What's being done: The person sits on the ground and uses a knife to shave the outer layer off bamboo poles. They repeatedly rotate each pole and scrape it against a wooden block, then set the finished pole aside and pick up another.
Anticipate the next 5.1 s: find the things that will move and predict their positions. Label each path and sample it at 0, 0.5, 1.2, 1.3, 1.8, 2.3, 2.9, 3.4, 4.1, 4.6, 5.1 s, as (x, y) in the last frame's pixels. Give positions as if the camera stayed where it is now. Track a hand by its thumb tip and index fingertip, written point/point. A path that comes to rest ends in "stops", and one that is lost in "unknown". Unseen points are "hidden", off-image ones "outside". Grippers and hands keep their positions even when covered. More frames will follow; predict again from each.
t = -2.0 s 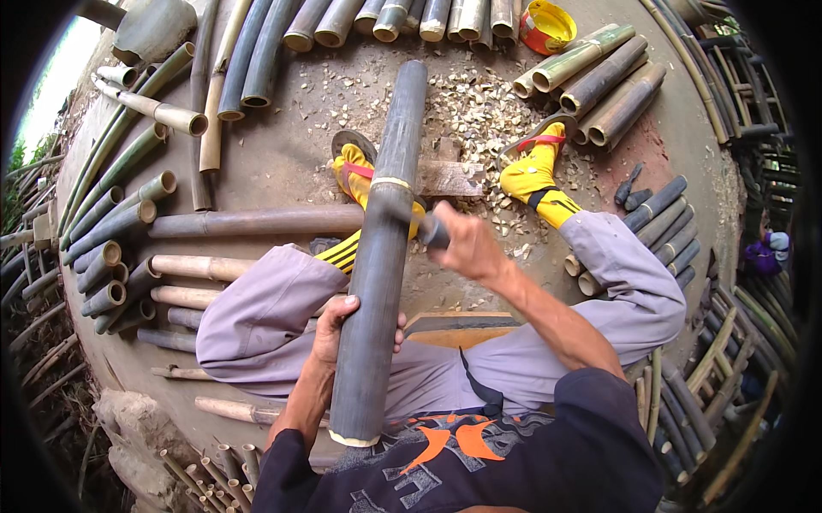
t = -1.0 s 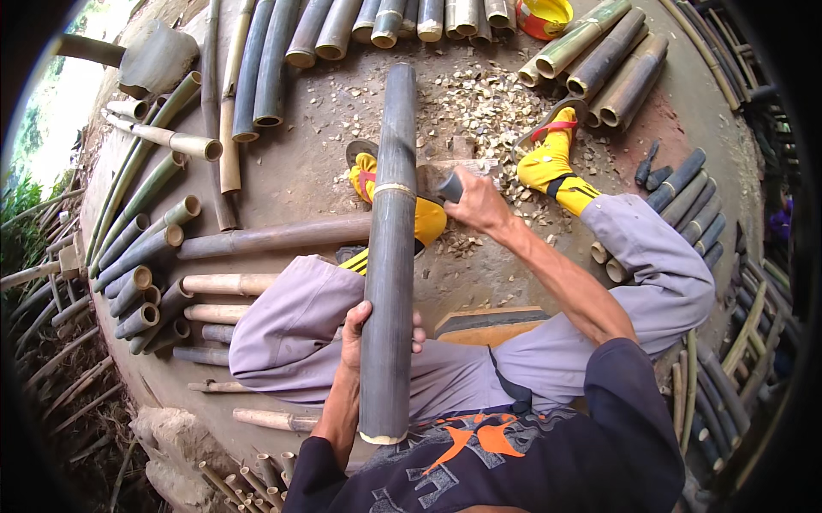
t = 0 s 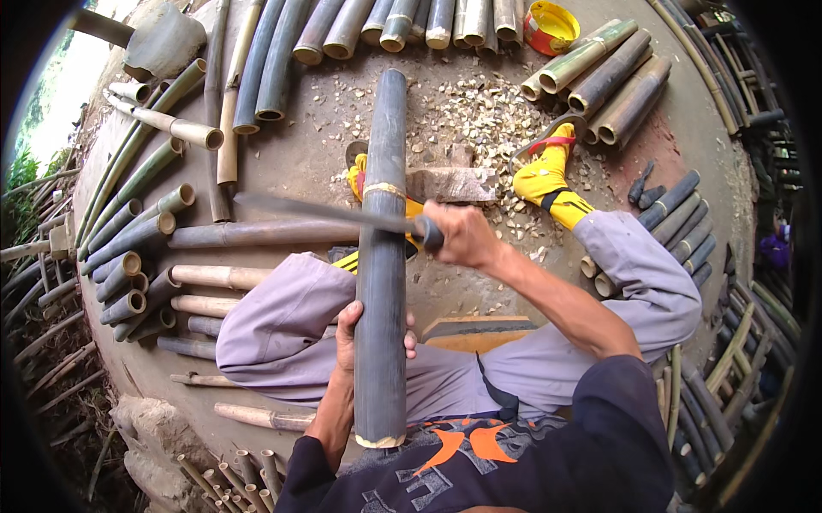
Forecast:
dark gray bamboo pole: (383, 250) (381, 249) (383, 239) (381, 237) (385, 237) (393, 224) (514, 116) (748, 290) hidden hidden hidden
large knife with dark handle: (349, 215) (360, 198) (390, 162) (373, 169) (396, 150) (440, 165) (457, 173) (470, 180) stops
left hand: (350, 300)/(400, 295) (356, 298)/(402, 291) (352, 284)/(406, 282) (351, 284)/(406, 275) (349, 284)/(411, 273) (392, 311)/(417, 302) (523, 256)/(489, 188) (340, 139)/(351, 105) (279, 250)/(272, 230) (337, 250)/(326, 223) (351, 251)/(343, 222)
right hand: (436, 220)/(436, 207) (432, 219)/(437, 211) (430, 203)/(436, 187) (428, 207)/(432, 190) (426, 191)/(431, 180) (459, 228)/(473, 214) (488, 298)/(505, 233) (739, 333)/(716, 313) (639, 342)/(652, 345) (712, 210)/(714, 201) (598, 117)/(589, 100)

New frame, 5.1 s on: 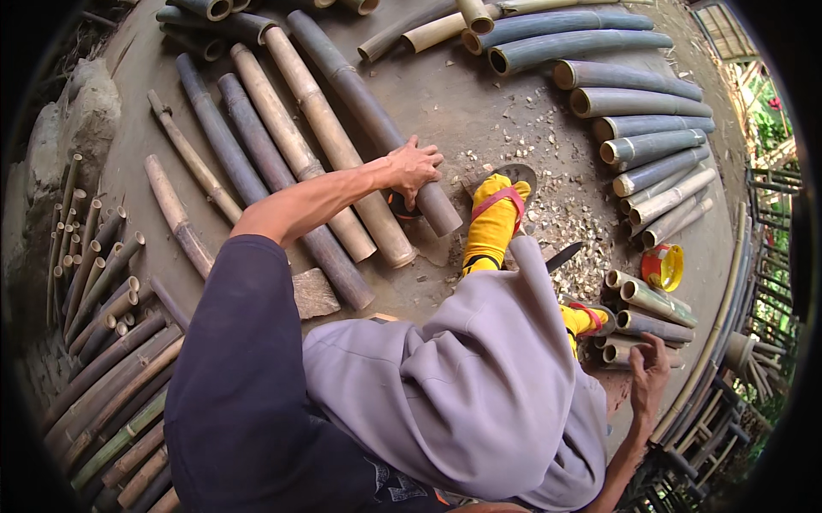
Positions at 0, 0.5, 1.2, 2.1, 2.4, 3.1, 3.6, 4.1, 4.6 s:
large knife with dark handle: (552, 263) (552, 263) (552, 263) (517, 292) (547, 284) (561, 251) (524, 274) (581, 277) (532, 278)
brown bamboo pole: (369, 113) (431, 70) outside (500, 129) (508, 122) (532, 121) (545, 141) (538, 140) (536, 146)
left hand: (406, 203)/(427, 179) (479, 111)/(494, 72) outside (539, 124)/(529, 101) (547, 126)/(538, 104) (564, 172)/(557, 144) (583, 188)/(571, 130) (574, 159)/(569, 143) (570, 163)/(566, 141)
right hand: (638, 351)/(645, 338) (616, 351)/(623, 336) (596, 372)/(605, 363) (480, 325)/(498, 331) (504, 310)/(517, 318) (528, 290)/(542, 297) (486, 313)/(505, 314) (523, 310)/(540, 315) (504, 301)/(517, 308)

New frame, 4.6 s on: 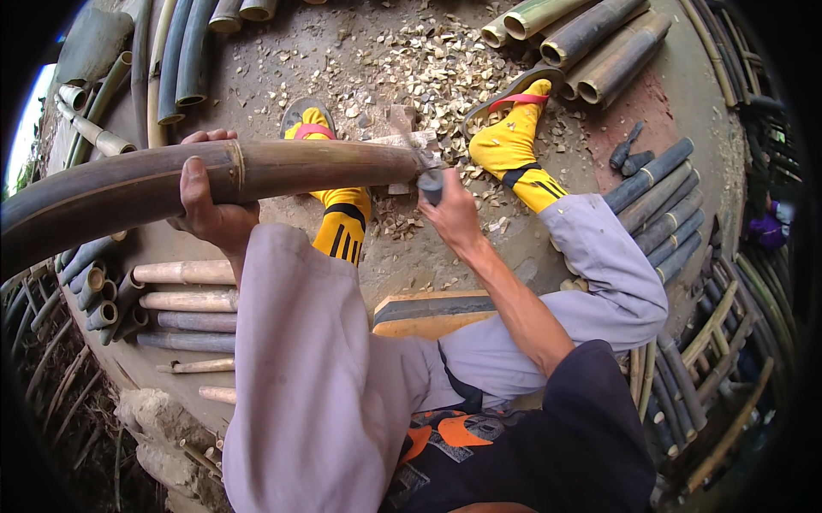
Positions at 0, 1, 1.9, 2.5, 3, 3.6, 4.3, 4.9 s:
large knife with dark handle: (415, 147) (392, 121) (419, 94) (426, 138) (413, 123) (433, 94) (411, 125) (450, 92)
brown bamboo pole: (193, 177) (185, 208) (188, 212) (197, 210) (189, 199) (198, 214) stops
left hand: (189, 167)/(196, 132) (170, 216)/(148, 175) (155, 220)/(163, 181) (173, 237)/(144, 194) (156, 223)/(149, 181) (156, 232)/(150, 196) (161, 245)/(137, 205) (143, 243)/(127, 203)

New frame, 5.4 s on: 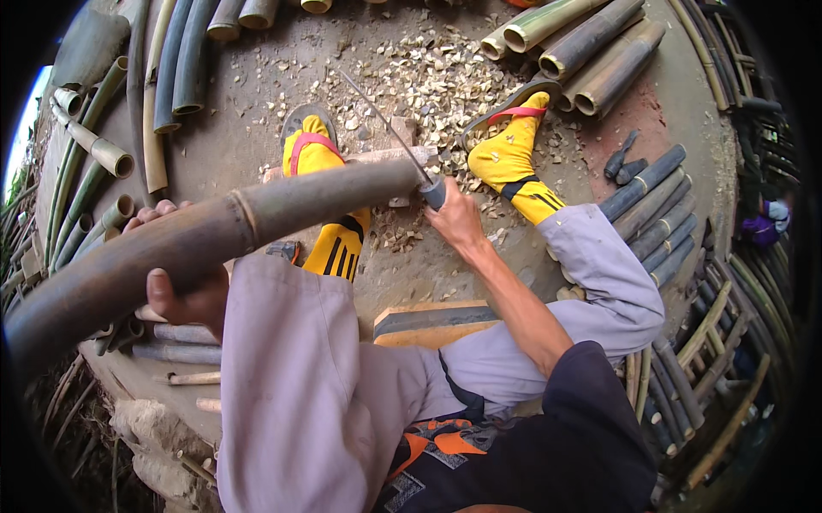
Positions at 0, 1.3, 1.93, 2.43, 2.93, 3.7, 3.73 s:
large knife with dark handle: (396, 137) (408, 132) (441, 109) (423, 171) (395, 145) stops
brown bamboo pole: (205, 236) (216, 242) (215, 241) (220, 256) (214, 259) (265, 169) (265, 169)
wooden block: (366, 158) (366, 158) (366, 158) (366, 158) (366, 158) (358, 174) (362, 175)
left hand: (148, 275)/(136, 215) (139, 301)/(114, 246) (122, 301)/(109, 246) (144, 333)/(111, 262) (143, 331)/(117, 262) (287, 220)/(279, 195) (293, 216)/(285, 195)
right hand: (432, 202)/(441, 184) (427, 201)/(437, 187) (432, 207)/(446, 192) (423, 203)/(432, 195) stops

